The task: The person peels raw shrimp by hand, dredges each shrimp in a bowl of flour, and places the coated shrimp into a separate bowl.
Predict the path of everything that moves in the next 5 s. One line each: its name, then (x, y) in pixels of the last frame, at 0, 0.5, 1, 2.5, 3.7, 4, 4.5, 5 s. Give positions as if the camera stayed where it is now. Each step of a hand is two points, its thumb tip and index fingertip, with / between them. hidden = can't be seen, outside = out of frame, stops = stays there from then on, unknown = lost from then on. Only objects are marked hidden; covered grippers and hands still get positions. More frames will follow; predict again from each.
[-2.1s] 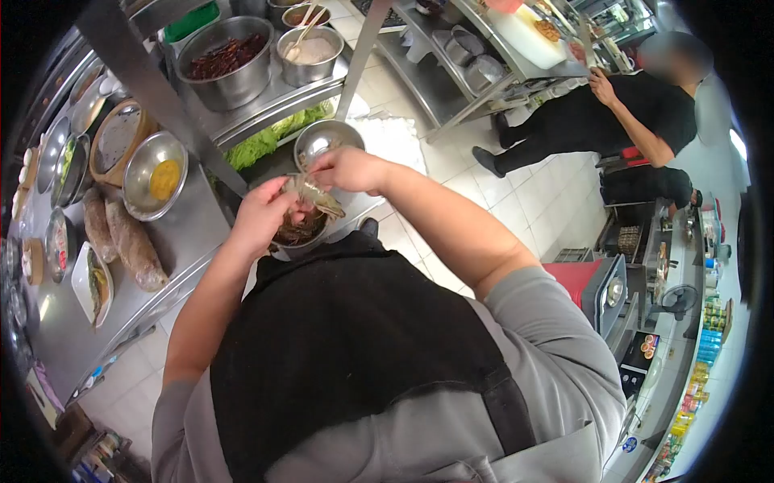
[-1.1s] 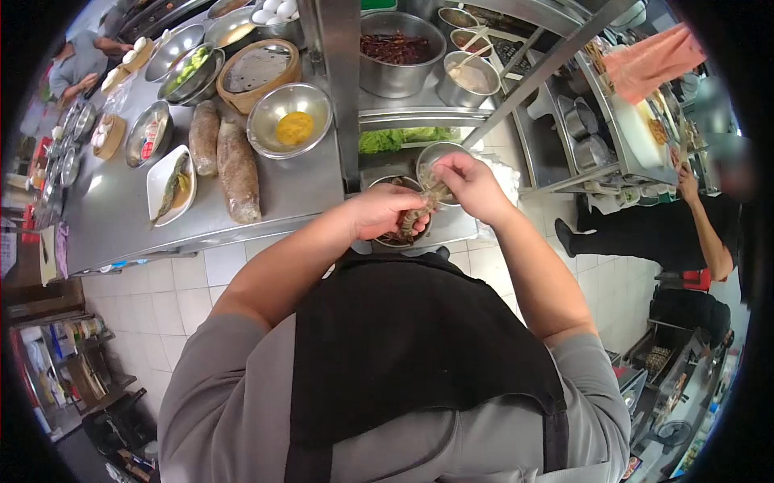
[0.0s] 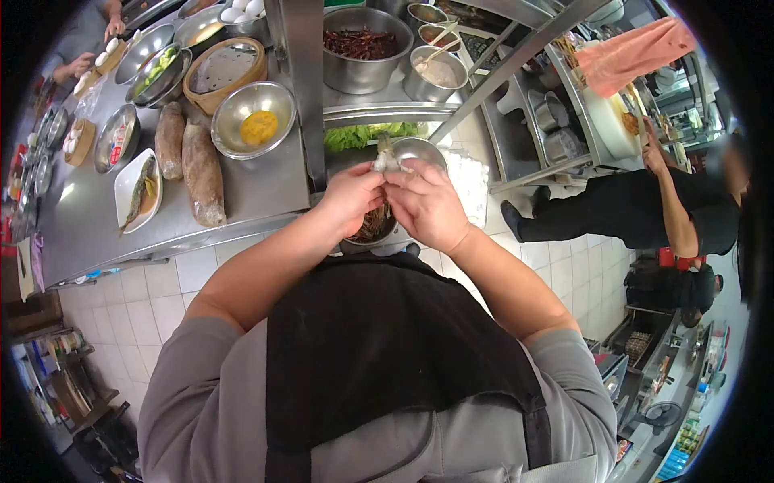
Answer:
raw shrimp: (386, 161) (406, 188) (409, 167) (409, 167) hidden hidden hidden hidden
raw shrimp: hidden hidden hidden hidden (378, 179) (386, 172) (382, 160) (387, 158)
left hand: (386, 174)/(390, 166) (402, 211)/(404, 207) (371, 204)/(368, 200) (375, 201)/(370, 196) (381, 164)/(394, 163) (386, 178)/(389, 166) (380, 172)/(387, 147) (380, 175)/(383, 146)
right hand: (397, 204)/(391, 191) (412, 190)/(410, 194) (446, 123)/(443, 122) (438, 61)/(439, 57) (404, 159)/(403, 154) (401, 167)/(403, 165) (396, 188)/(392, 184) (400, 167)/(409, 165)

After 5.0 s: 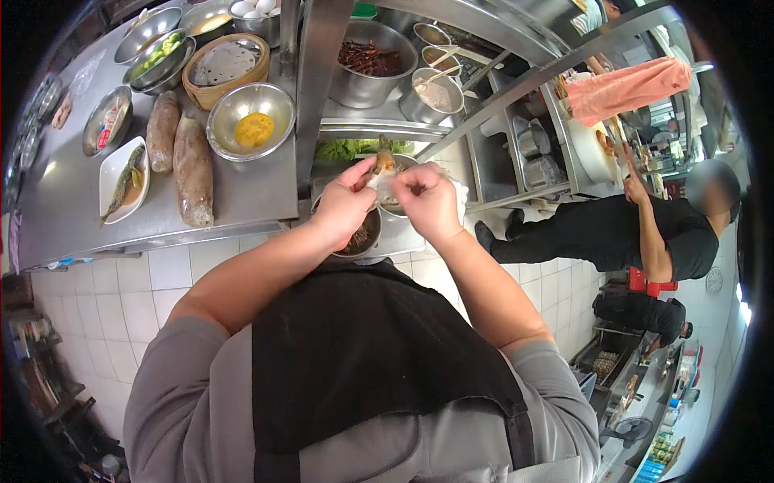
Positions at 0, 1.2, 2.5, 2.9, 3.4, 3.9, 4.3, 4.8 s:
raw shrimp: (382, 176) (405, 179) (396, 181) hidden hidden hidden hidden hidden
raw shrimp: hidden hidden (357, 192) (370, 199) (372, 198) (381, 190) (386, 175) (392, 170)
left hand: (373, 192)/(377, 163) (350, 220)/(351, 216) (364, 204)/(365, 206) (372, 184)/(382, 193) (370, 174)/(387, 177) (387, 193)/(393, 174) (390, 176)/(397, 157) (390, 167)/(392, 162)
right hand: (394, 186)/(402, 185) (422, 172)/(420, 171) (429, 108)/(429, 106) (397, 178)/(397, 177) (387, 202)/(381, 196) (396, 187)/(399, 188) (398, 194)/(390, 175) (406, 192)/(413, 172)

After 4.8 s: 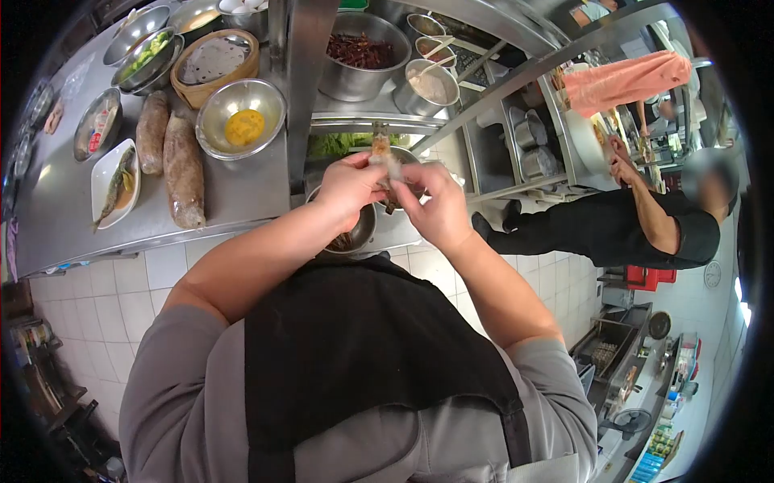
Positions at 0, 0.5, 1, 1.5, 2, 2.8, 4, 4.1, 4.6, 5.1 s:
raw shrimp: hidden hidden hidden hidden (355, 188) (378, 174) (370, 164) (370, 161) (371, 161) (382, 170)
left hand: (383, 163)/(386, 157) (387, 177)/(389, 181) (336, 209)/(333, 208) (332, 213)/(331, 211) (354, 199)/(351, 189) (373, 174)/(381, 156) (361, 164)/(365, 150) (364, 161)/(368, 148) (370, 170)/(375, 149) (369, 180)/(381, 158)
right hand: (400, 188)/(407, 167) (394, 185)/(395, 181) (414, 171)/(413, 171) (441, 89)/(437, 89) (432, 80)/(432, 79) (395, 166)/(392, 162) (382, 183)/(378, 181) (380, 185)/(376, 184) (387, 163)/(382, 154) (402, 153)/(400, 144)

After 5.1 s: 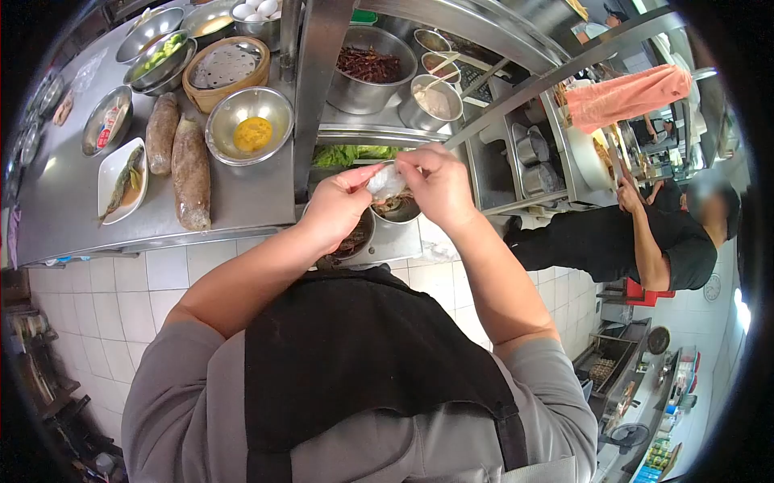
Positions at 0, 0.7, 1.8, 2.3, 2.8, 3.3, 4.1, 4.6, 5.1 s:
raw shrimp: (386, 182) (373, 161) (394, 187) (394, 188) (394, 188) (394, 188) hidden hidden hidden
raw shrimp: hidden hidden hidden hidden hidden (367, 200) (389, 190) (373, 180) (384, 168)
left hand: (372, 191)/(385, 170) (353, 167)/(374, 159) (341, 213)/(337, 211) (332, 223)/(330, 221) (334, 224)/(331, 218) (363, 215)/(364, 218) (382, 190)/(395, 191) (362, 159)/(383, 169) (384, 176)/(398, 183)
right hand: (405, 166)/(404, 157) (395, 172)/(389, 167) (413, 182)/(413, 182) (439, 101)/(439, 100) (440, 95)/(441, 97) (415, 148)/(411, 144) (413, 173)/(411, 171) (376, 209)/(371, 199) (413, 177)/(411, 168)

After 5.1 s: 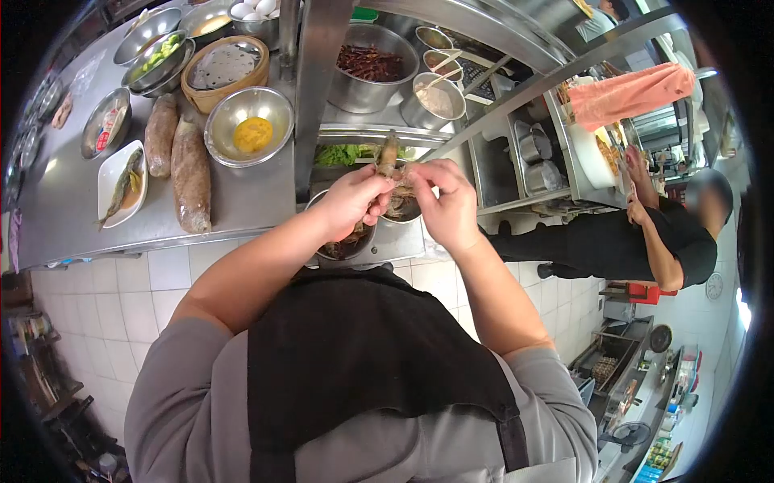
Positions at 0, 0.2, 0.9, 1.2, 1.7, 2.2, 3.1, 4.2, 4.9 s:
raw shrimp: (386, 169) (384, 175) (379, 175) (379, 174) (379, 174) (398, 185) stops
raw shrimp: hidden hidden hidden hidden hidden hidden hidden (362, 196) (388, 197)
left hand: (387, 177)/(401, 184) (383, 178)/(400, 185) (380, 186)/(389, 171) (381, 182)/(393, 166) (381, 179)/(391, 164) (397, 182)/(399, 175) (332, 237)/(332, 226) (359, 206)/(358, 190) (377, 205)/(386, 181)
right hand: (416, 178)/(414, 169) (418, 176)/(415, 169) (400, 208)/(391, 176) (406, 219)/(392, 189) (407, 206)/(396, 184) (405, 177)/(394, 188) (452, 128)/(448, 133) (390, 186)/(388, 182) (410, 191)/(409, 190)

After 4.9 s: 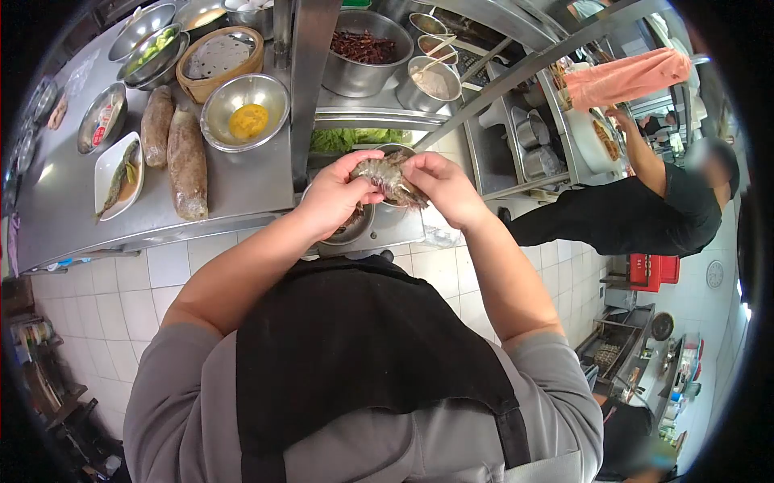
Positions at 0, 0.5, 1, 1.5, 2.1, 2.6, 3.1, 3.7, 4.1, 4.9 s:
raw shrimp: (386, 176) (386, 171) (388, 156) (398, 165) (394, 158) (388, 171) (370, 168) (348, 166) (351, 165) (375, 161)
left hand: (375, 184)/(384, 160) (390, 185)/(399, 183) (388, 186)/(396, 182) (384, 187)/(399, 179) (394, 184)/(394, 170) (384, 174)/(393, 179) (366, 182)/(380, 174) (348, 179)/(358, 167) (350, 181)/(361, 165) (372, 168)/(381, 169)
right hand: (408, 169)/(407, 169) (403, 162)/(401, 156) (405, 182)/(394, 168) (421, 162)/(414, 159) (400, 172)/(399, 171) (403, 179)/(403, 168) (421, 139)/(415, 132) (433, 85)/(433, 87) (409, 97)/(406, 96) (393, 163)/(395, 160)

